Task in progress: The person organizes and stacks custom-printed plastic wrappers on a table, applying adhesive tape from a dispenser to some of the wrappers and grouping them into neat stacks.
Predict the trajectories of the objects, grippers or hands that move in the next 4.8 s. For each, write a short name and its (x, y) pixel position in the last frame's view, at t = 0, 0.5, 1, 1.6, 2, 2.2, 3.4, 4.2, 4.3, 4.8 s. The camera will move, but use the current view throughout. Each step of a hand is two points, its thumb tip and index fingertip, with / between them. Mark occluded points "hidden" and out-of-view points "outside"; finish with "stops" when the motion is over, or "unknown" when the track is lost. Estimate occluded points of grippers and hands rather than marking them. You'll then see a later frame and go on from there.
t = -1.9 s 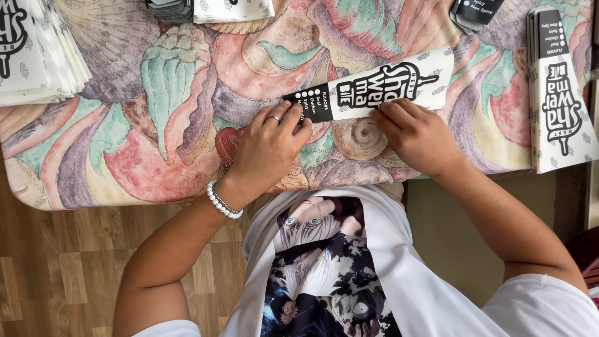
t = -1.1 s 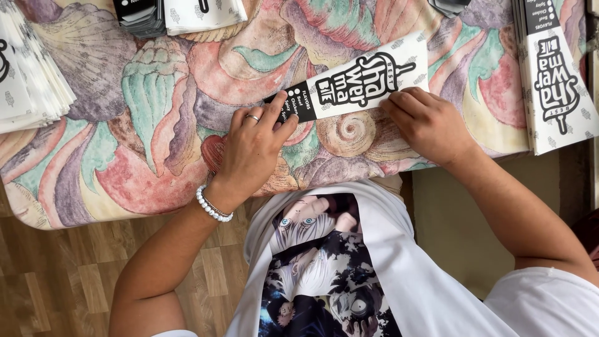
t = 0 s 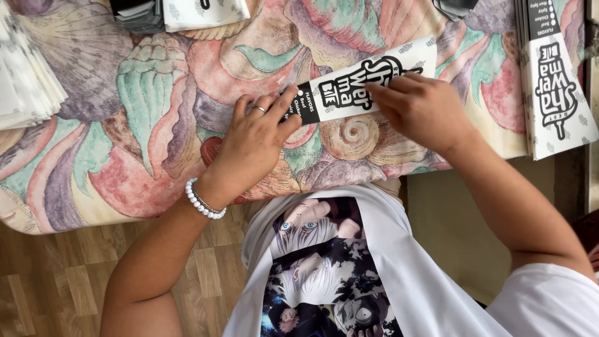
left hand: (278, 128)/(292, 125) (278, 129)/(293, 123) (270, 133)/(308, 119) (282, 127)/(305, 127) (283, 125)/(306, 126) (290, 128)/(307, 126) (299, 124)/(333, 111) (295, 130)/(306, 100) (292, 129)/(306, 102) (289, 124)/(306, 103)
right hand: (381, 95)/(371, 94) (339, 81)/(337, 83) (426, 42)/(414, 25) (404, 107)/(399, 106) (403, 109)/(400, 107) (396, 111)/(396, 112) (372, 61)/(399, 93) (430, 109)/(416, 110) (423, 107)/(417, 111) (431, 52)/(407, 41)

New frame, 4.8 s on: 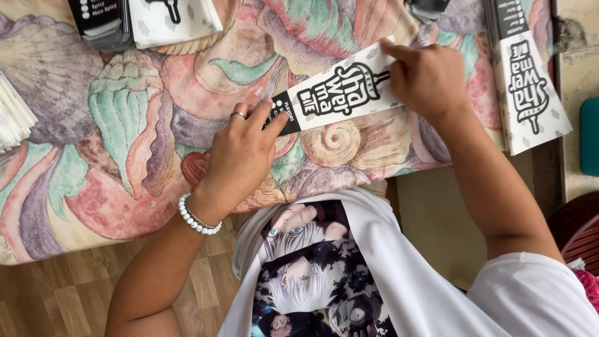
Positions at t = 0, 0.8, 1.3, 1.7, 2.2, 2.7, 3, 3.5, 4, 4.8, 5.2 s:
printed shawarma wrapper: (339, 93) (285, 103) (360, 106) (531, 77) (536, 76) stops
left hand: (270, 135)/(285, 114) (234, 114)/(224, 114) (341, 92)/(346, 89) outside outside outside outside outside unknown
right hand: (406, 57)/(382, 47) (462, 51)/(463, 54) (376, 97)/(387, 100) (563, 43)/(575, 41) outside outside outside outside outside outside outside

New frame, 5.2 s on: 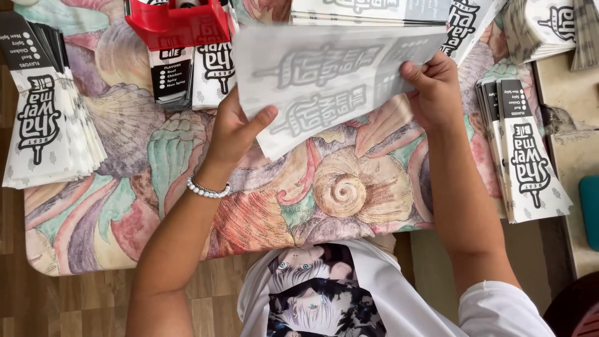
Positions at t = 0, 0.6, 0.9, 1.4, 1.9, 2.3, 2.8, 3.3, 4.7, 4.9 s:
printed shawarma wrapper: (332, 82) (328, 84) (330, 92) (327, 85) (325, 79) (322, 79) (321, 80) (324, 80) (330, 181) (328, 178)
left hand: (275, 107)/(267, 76) (271, 101)/(268, 83) (274, 105)/(270, 89) (274, 102)/(272, 89) (277, 105)/(276, 89) (266, 100)/(265, 84) (267, 100)/(266, 87) (265, 99)/(264, 87) (262, 137)/(263, 127) (276, 133)/(280, 128)
right hand: (404, 68)/(405, 55) (383, 84)/(389, 47) (384, 77)/(390, 51) (379, 79)/(388, 47) (377, 82)/(390, 44) (373, 85)/(390, 42) (374, 87)/(380, 55) (371, 87)/(383, 50) (328, 133)/(326, 130) (325, 132)/(324, 130)

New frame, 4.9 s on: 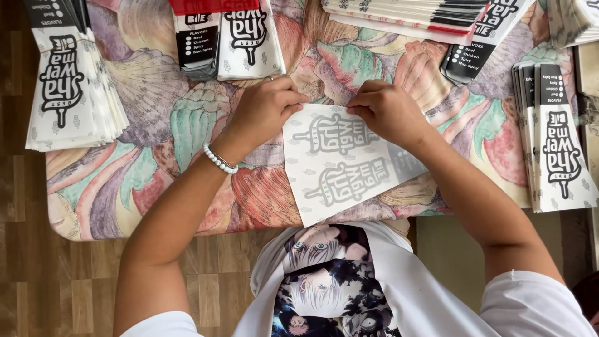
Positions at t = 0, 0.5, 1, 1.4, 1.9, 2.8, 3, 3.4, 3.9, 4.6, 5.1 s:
left hand: (301, 107)/(305, 103) (299, 108)/(298, 107) (292, 104)/(295, 108) (287, 105)/(295, 107) (280, 103)/(283, 114) (297, 104)/(298, 112) (292, 110)/(293, 110) (282, 113)/(291, 108) (318, 131)/(328, 109) (321, 132)/(335, 107) (319, 133)/(346, 113)
right hand: (351, 109)/(350, 107) (359, 109)/(359, 110) (375, 110)/(370, 109) (380, 108)/(359, 107) (387, 115)/(353, 107) (381, 113)/(327, 108) (382, 112)/(326, 108) (380, 114)/(328, 108) (413, 106)/(387, 111) (426, 113)/(391, 107) (420, 116)/(384, 114)

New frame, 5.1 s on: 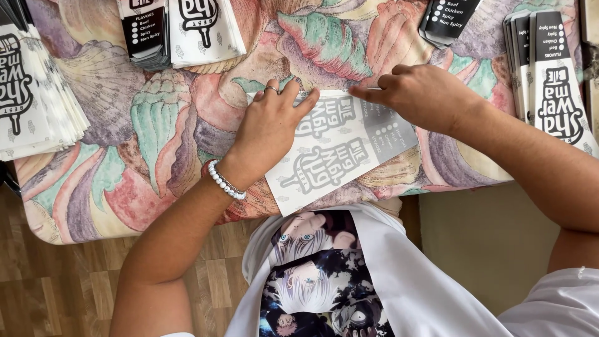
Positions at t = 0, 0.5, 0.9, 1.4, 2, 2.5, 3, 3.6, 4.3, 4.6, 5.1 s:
printed shawarma wrapper: (335, 145) (335, 144) (336, 143) (328, 143) (324, 144) (329, 145) (327, 143) (340, 138) (349, 99) (354, 126) (326, 100)
left hand: (288, 118)/(315, 93) (292, 118)/(325, 91) (297, 116)/(324, 90) (276, 114)/(279, 93) (278, 118)/(286, 95) (281, 120)/(290, 95) (293, 110)/(297, 90) (336, 104)/(340, 89) (261, 174)/(264, 106) (273, 127)/(264, 96) (250, 101)/(259, 93)
right hand: (398, 89)/(357, 90) (404, 95)/(365, 88) (413, 87)/(397, 82) (390, 108)/(386, 98) (341, 105)/(340, 103) (312, 104)/(312, 101) (397, 96)/(394, 97) (433, 108)/(475, 72) (401, 102)/(420, 100) (350, 80)/(356, 68) (321, 158)/(316, 155)

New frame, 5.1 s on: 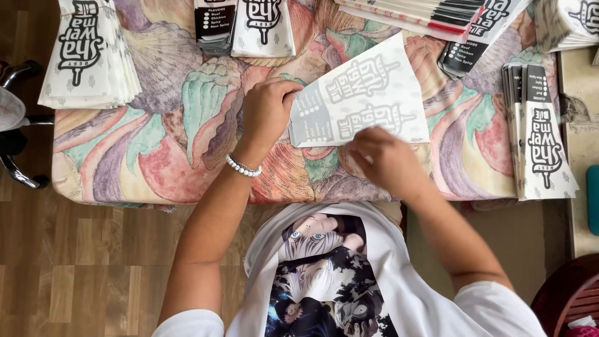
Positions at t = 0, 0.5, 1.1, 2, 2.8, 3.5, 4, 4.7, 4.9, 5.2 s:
printed shawarma wrapper: (363, 101) (373, 114) (369, 123) (368, 123) (370, 121) (369, 119) (371, 119) (371, 115) (365, 120) (365, 118)
left hand: (294, 94)/(304, 89) (306, 144)/(316, 140) (309, 152)/(313, 149) (309, 157)/(314, 150) (306, 155)/(322, 144) (309, 153)/(328, 142) (316, 151)/(325, 143) (323, 149)/(329, 141) (321, 148)/(329, 140) (316, 153)/(346, 135)
right hand: (352, 150)/(348, 147) (354, 166)/(341, 154) (345, 147)/(341, 148) (376, 146)/(373, 146) (405, 140)/(401, 140) (418, 139)/(413, 139) (416, 139)/(413, 138) (346, 112)/(341, 120) (397, 94)/(382, 102) (433, 90)/(425, 96)

